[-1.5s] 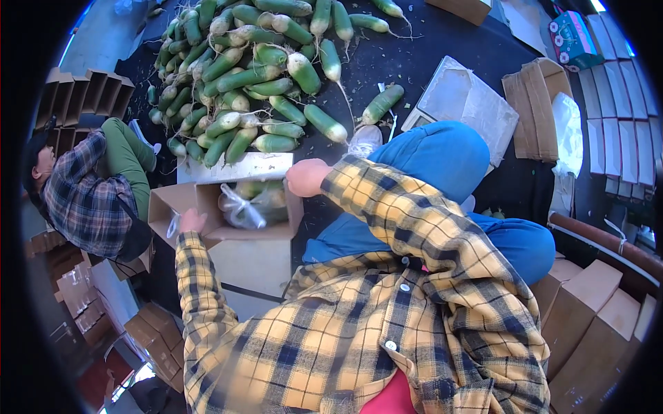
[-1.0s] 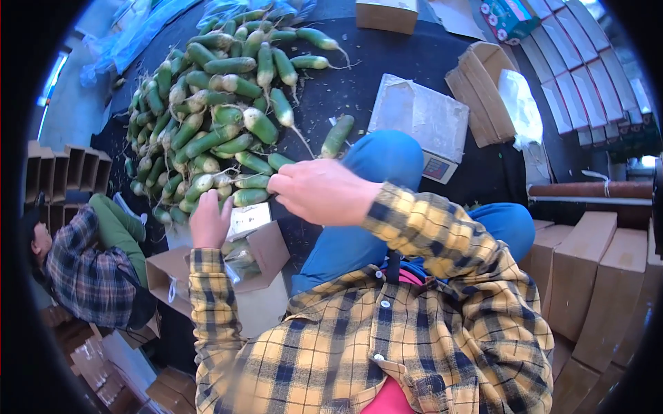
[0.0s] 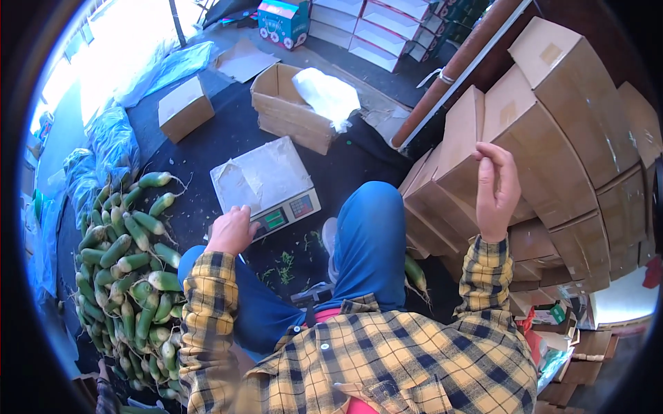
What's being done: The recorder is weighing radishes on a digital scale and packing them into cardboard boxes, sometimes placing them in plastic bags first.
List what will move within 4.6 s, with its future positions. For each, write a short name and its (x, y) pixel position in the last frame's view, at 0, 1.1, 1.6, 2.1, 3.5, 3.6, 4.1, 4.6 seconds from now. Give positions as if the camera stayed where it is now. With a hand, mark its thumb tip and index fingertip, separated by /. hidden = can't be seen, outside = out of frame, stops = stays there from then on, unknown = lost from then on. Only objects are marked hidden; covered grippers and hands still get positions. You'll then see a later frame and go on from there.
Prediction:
open brown cardboard box: (565, 93) (582, 107) (571, 110) (571, 108) (256, 160) (253, 168) (248, 169) (223, 144)
left hand: (257, 225)/(246, 216) (456, 121)/(447, 80) (536, 55)/(517, 53) outside (194, 175)/(202, 173) (189, 178)/(200, 180) (181, 168)/(203, 170) (221, 159)/(204, 142)
right hand: (487, 160)/(483, 148) (605, 177)/(613, 174) (620, 181)/(619, 173) (601, 183)/(618, 167) (314, 132)/(304, 137) (305, 132)/(296, 140) (297, 125)/(291, 132) (280, 278)/(236, 268)

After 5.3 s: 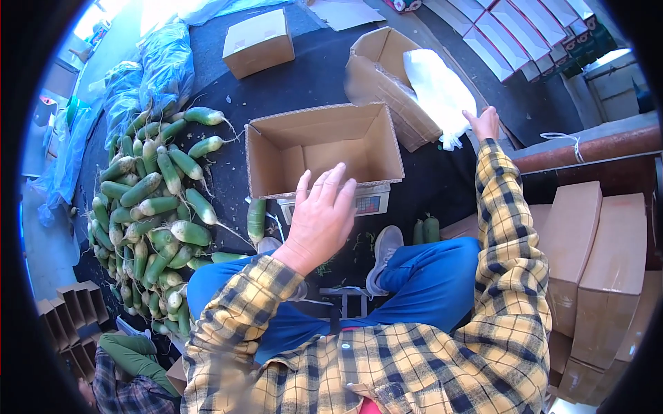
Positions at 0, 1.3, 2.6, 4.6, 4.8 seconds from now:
clear plastic bag: (437, 91) (390, 91) (313, 196) (320, 169) (326, 155)
left hand: (352, 210)/(353, 180) (422, 92)/(426, 77) (284, 157)/(298, 153) (310, 146)/(295, 142) (310, 146)/(286, 134)
right hand: (470, 107)/(485, 108) (459, 116)/(460, 113) (377, 166)/(377, 132) (353, 204)/(355, 210) (352, 204)/(357, 203)

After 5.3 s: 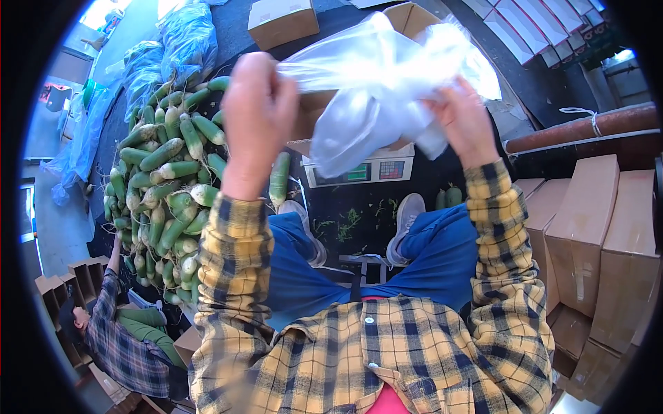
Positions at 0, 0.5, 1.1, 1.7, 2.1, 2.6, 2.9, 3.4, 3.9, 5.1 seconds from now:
clear plastic bag: (368, 88) (385, 111) (362, 100) (359, 106) (360, 104) (346, 100) (361, 104) (351, 97) (354, 101) (320, 104)
left hand: (294, 77)/(277, 87) (339, 107)/(315, 41) (247, 88)/(244, 88) (331, 122)/(329, 106) (343, 117)/(331, 100) (306, 81)/(285, 67) (276, 85)/(288, 91) (288, 119)/(278, 114) (308, 147)/(294, 125) (361, 113)/(373, 111)
right hand: (444, 83)/(441, 83) (479, 67)/(457, 73) (480, 70)/(480, 59) (438, 67)/(449, 58) (431, 57)/(431, 63) (416, 49)/(417, 60) (431, 86)/(433, 86) (427, 123)/(429, 112) (437, 149)/(437, 147) (398, 83)/(402, 61)

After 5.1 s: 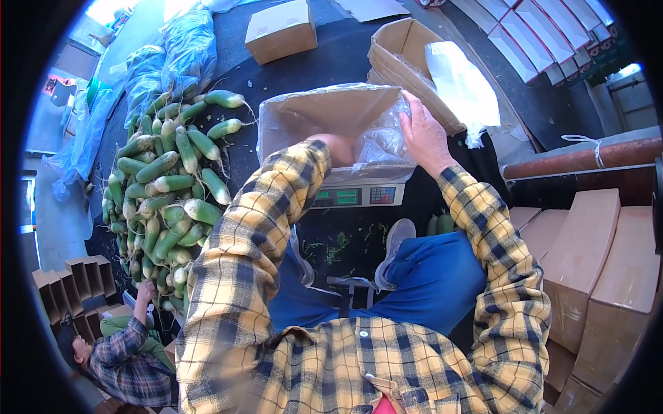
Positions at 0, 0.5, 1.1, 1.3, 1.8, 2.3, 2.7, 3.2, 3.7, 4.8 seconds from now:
clear plastic bag: (342, 128) (366, 134) stops
green radish: (295, 195) (295, 195) (302, 186) (291, 195) (305, 133) (387, 155) (392, 158) stops
green radish: (225, 99) (225, 99) (225, 99) (225, 99) (225, 99) (225, 99) (225, 99) (225, 99) (225, 99) (266, 185)
left hand: (380, 141)/(391, 141) (265, 154)/(264, 151) (306, 202)/(289, 195) (290, 194)/(292, 197) (279, 158)/(281, 127) (372, 162)/(375, 148) (376, 170)/(368, 152) (287, 147)/(290, 138) (287, 164)/(287, 163) (244, 227)/(243, 227)
right hand: (415, 118)/(420, 97) (430, 131)/(438, 95) (439, 131)/(447, 105) (431, 134)/(441, 106) (433, 139)/(441, 107) (421, 136)/(433, 107) (426, 135)/(432, 110) (432, 131)/(434, 106) (434, 132)/(437, 103) (428, 136)/(430, 105)

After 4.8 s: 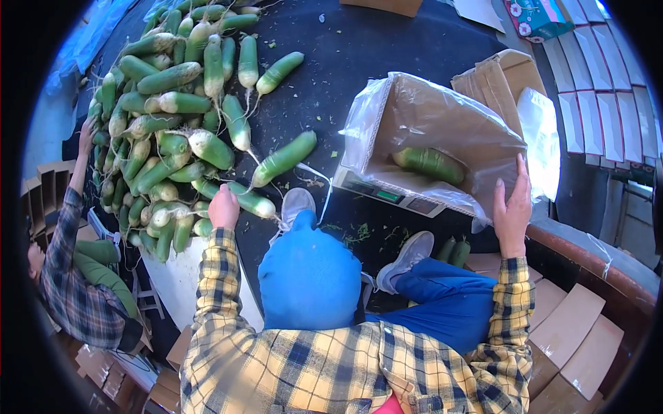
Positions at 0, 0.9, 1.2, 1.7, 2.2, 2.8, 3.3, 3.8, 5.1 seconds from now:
green radish: (284, 158) (305, 174) (465, 170) (444, 146) (442, 148) (431, 140) stops
green radish: (236, 122) (236, 122) (236, 122) (236, 122) (236, 122) (236, 122) (236, 122) (236, 122) (408, 152)
left hand: (233, 191)/(230, 190) (286, 211)/(281, 155) (422, 161)/(448, 138) (423, 129)/(435, 123) (428, 159)/(430, 140) (405, 230)/(424, 193) (271, 208)/(268, 202) (253, 152)/(250, 150) (282, 182)/(277, 181)

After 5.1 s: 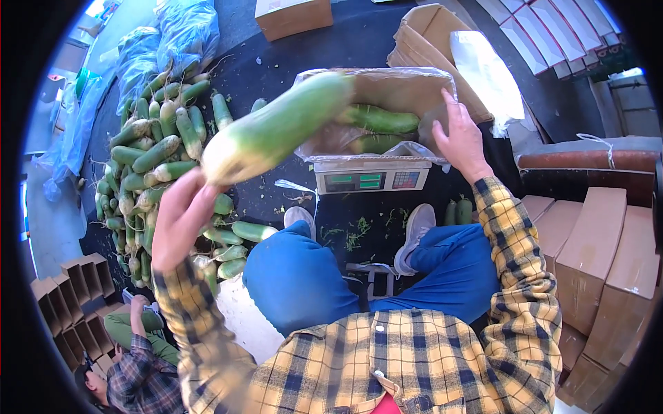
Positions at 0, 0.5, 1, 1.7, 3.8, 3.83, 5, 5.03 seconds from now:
green radish: (278, 126) (380, 138) (374, 137) (375, 131) stops
left hand: (219, 186)/(224, 190) (357, 138)/(346, 140) (341, 136)/(332, 137) (242, 259)/(242, 260) (227, 144)/(237, 123) (217, 166)/(222, 148) (268, 261)/(268, 259) (260, 263)/(261, 261)
right hand: (438, 122)/(447, 88) (431, 121)/(442, 88) (428, 120)/(438, 87) (433, 114)/(439, 82) (433, 119)/(439, 84) (434, 118)/(440, 83) (437, 109)/(441, 77) (432, 109)/(436, 77)

